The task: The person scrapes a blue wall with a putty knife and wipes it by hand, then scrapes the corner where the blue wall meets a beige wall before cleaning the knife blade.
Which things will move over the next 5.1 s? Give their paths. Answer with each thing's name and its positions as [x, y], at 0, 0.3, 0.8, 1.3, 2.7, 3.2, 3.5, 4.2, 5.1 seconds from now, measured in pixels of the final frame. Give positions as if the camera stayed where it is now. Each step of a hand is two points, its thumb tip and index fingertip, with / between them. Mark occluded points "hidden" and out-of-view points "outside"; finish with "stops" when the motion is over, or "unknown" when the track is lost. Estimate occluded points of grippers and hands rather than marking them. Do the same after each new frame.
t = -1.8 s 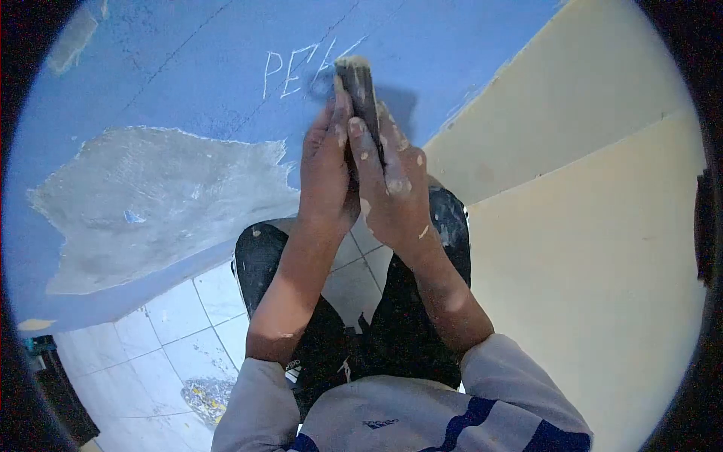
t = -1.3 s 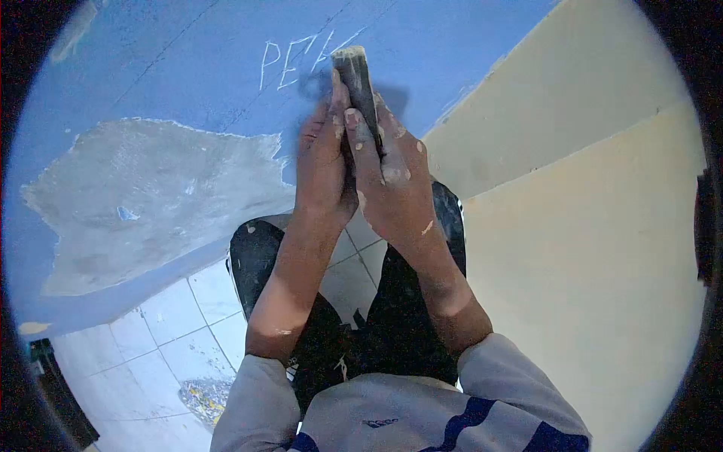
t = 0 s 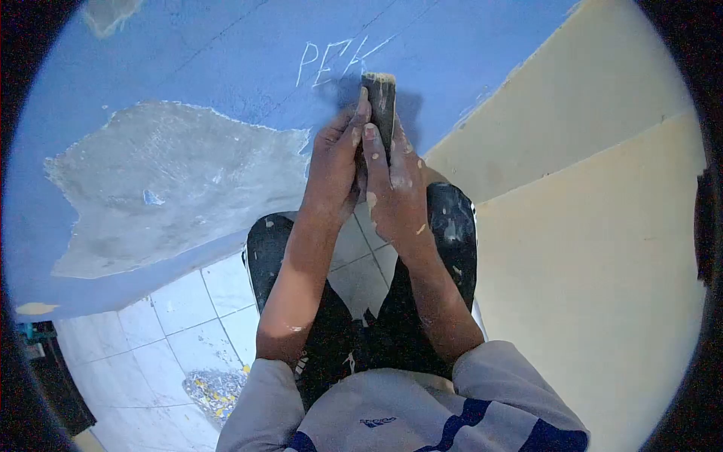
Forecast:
metal putty knife with black handle: [381, 149] [376, 145] [378, 140] [375, 136] [383, 141] [381, 142] [381, 139] [502, 140] [368, 162]
left hand: [360, 106]/[379, 110] [359, 104]/[376, 106] [352, 105]/[370, 107] [365, 103]/[381, 111] [370, 98]/[384, 107] [365, 99]/[377, 106] [365, 97]/[379, 104] [403, 207]/[414, 162] [369, 114]/[385, 136]
right hand: [369, 155]/[370, 117] [362, 139]/[375, 109] [366, 140]/[376, 102] [360, 133]/[365, 110] [376, 153]/[384, 113] [371, 157]/[376, 120] [372, 153]/[372, 119] [498, 130]/[512, 105] [365, 157]/[367, 135]

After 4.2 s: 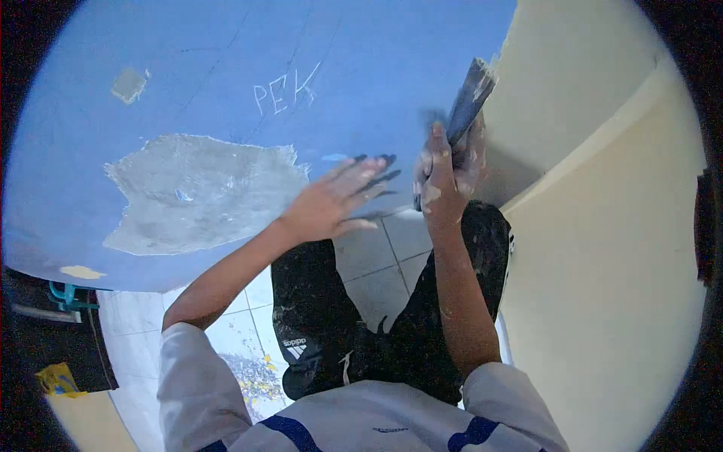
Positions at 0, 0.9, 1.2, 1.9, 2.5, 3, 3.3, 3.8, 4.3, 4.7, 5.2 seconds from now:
metal putty knife with black handle: [452, 136] [327, 170] [321, 169] [322, 167] [337, 155] [348, 148] [346, 149] [340, 150] [341, 147] [333, 145] [333, 151]
left hand: [373, 211]/[382, 168] [318, 130]/[345, 146] [310, 131]/[334, 150] [312, 126]/[332, 144] [319, 123]/[339, 131] [323, 120]/[343, 123] [322, 119]/[342, 123] [318, 116]/[339, 129] [317, 113]/[338, 120] [313, 110]/[335, 119] [316, 118]/[336, 125]
right hand: [436, 125]/[465, 97] [321, 165]/[328, 147] [314, 167]/[318, 147] [314, 166]/[316, 153] [331, 154]/[332, 132] [342, 150]/[339, 117] [336, 148]/[334, 121] [331, 148]/[329, 124] [331, 144]/[333, 123] [326, 142]/[326, 116] [323, 149]/[325, 122]

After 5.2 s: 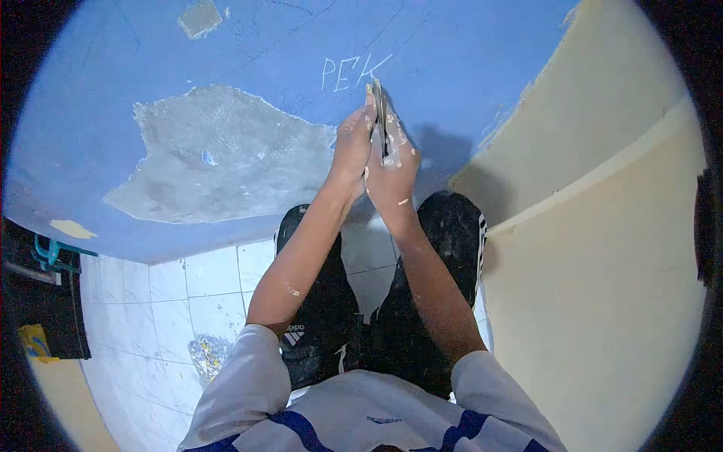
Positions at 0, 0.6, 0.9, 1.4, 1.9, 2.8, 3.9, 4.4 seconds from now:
metal putty knife with black handle: [383, 138] [376, 141] [459, 148] [476, 139] [417, 146] [409, 135] [404, 129] [387, 144]
left hand: [373, 105]/[388, 114] [332, 117]/[329, 105] [372, 100]/[355, 62] [393, 150]/[403, 110] [397, 133]/[398, 125] [415, 84]/[426, 105] [412, 84]/[423, 93] [392, 97]/[402, 108]
right hand: [376, 134]/[380, 110] [376, 139]/[370, 108] [440, 127]/[430, 114] [474, 116]/[467, 107] [416, 123]/[421, 111] [413, 111]/[435, 102] [403, 104]/[437, 93] [385, 116]/[415, 103]

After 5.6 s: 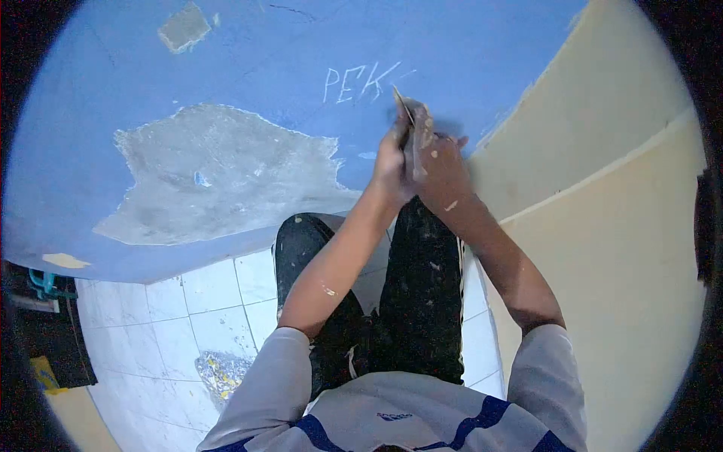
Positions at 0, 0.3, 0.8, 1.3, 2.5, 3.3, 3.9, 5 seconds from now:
metal putty knife with black handle: [416, 141] [426, 150] [445, 144] [442, 155] [445, 149] [443, 147] [441, 144] [444, 171]
left hand: [399, 113]/[428, 117] [409, 123]/[433, 129] [424, 102]/[452, 120] [416, 125]/[435, 136] [418, 120]/[436, 124] [421, 119]/[441, 120] [421, 116]/[442, 121] [423, 139]/[433, 145]
right hand: [413, 151]/[420, 114] [422, 161]/[427, 125] [440, 172]/[443, 133] [443, 181]/[443, 155] [445, 172]/[443, 142] [445, 165]/[440, 139] [440, 162]/[438, 134] [440, 187]/[441, 148]

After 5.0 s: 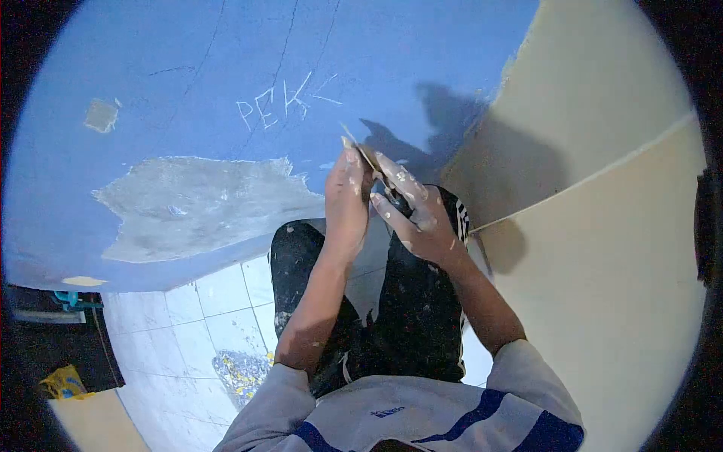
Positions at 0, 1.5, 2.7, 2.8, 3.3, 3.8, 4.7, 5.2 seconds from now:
metal putty knife with black handle: [384, 183] [391, 152] [379, 138] [379, 138] [392, 139] [400, 134] [404, 140] [411, 144]
left hand: [351, 151]/[374, 152] [378, 103]/[381, 110] [360, 94]/[377, 107] [362, 95]/[383, 108] [377, 91]/[367, 86] [341, 93]/[401, 93] [360, 103]/[393, 125] [374, 104]/[401, 127]
right hand: [380, 202]/[378, 157] [392, 173]/[387, 134] [386, 172]/[381, 123] [389, 176]/[383, 128] [389, 175]/[394, 134] [406, 162]/[403, 131] [414, 168]/[415, 155] [418, 173]/[421, 158]

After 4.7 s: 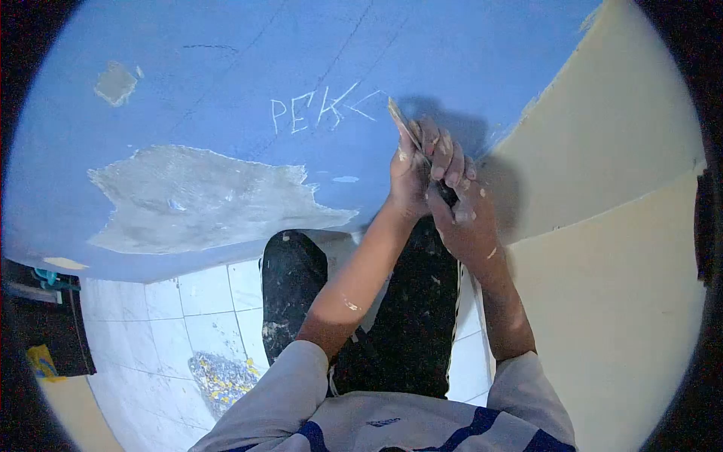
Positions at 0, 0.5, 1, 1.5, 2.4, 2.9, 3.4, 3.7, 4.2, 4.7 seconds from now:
metal putty knife with black handle: [430, 165] [436, 170] [433, 175] [412, 177] [406, 189] [397, 192] [389, 194] [386, 199] [378, 203] [394, 194]
left hand: [396, 123]/[425, 150] [410, 127]/[432, 153] [402, 123]/[435, 145] [408, 128]/[428, 143] [404, 125]/[425, 138] [397, 128]/[418, 140] [390, 134]/[409, 145] [391, 137]/[406, 149] [381, 143]/[396, 153] [341, 165]/[353, 167]
right hand: [433, 192]/[436, 180] [436, 198]/[440, 184] [427, 201]/[429, 187] [400, 194]/[410, 164] [399, 170]/[411, 154] [389, 170]/[412, 153] [381, 176]/[394, 160] [375, 185]/[391, 165] [364, 183]/[391, 167] [374, 197]/[390, 164]

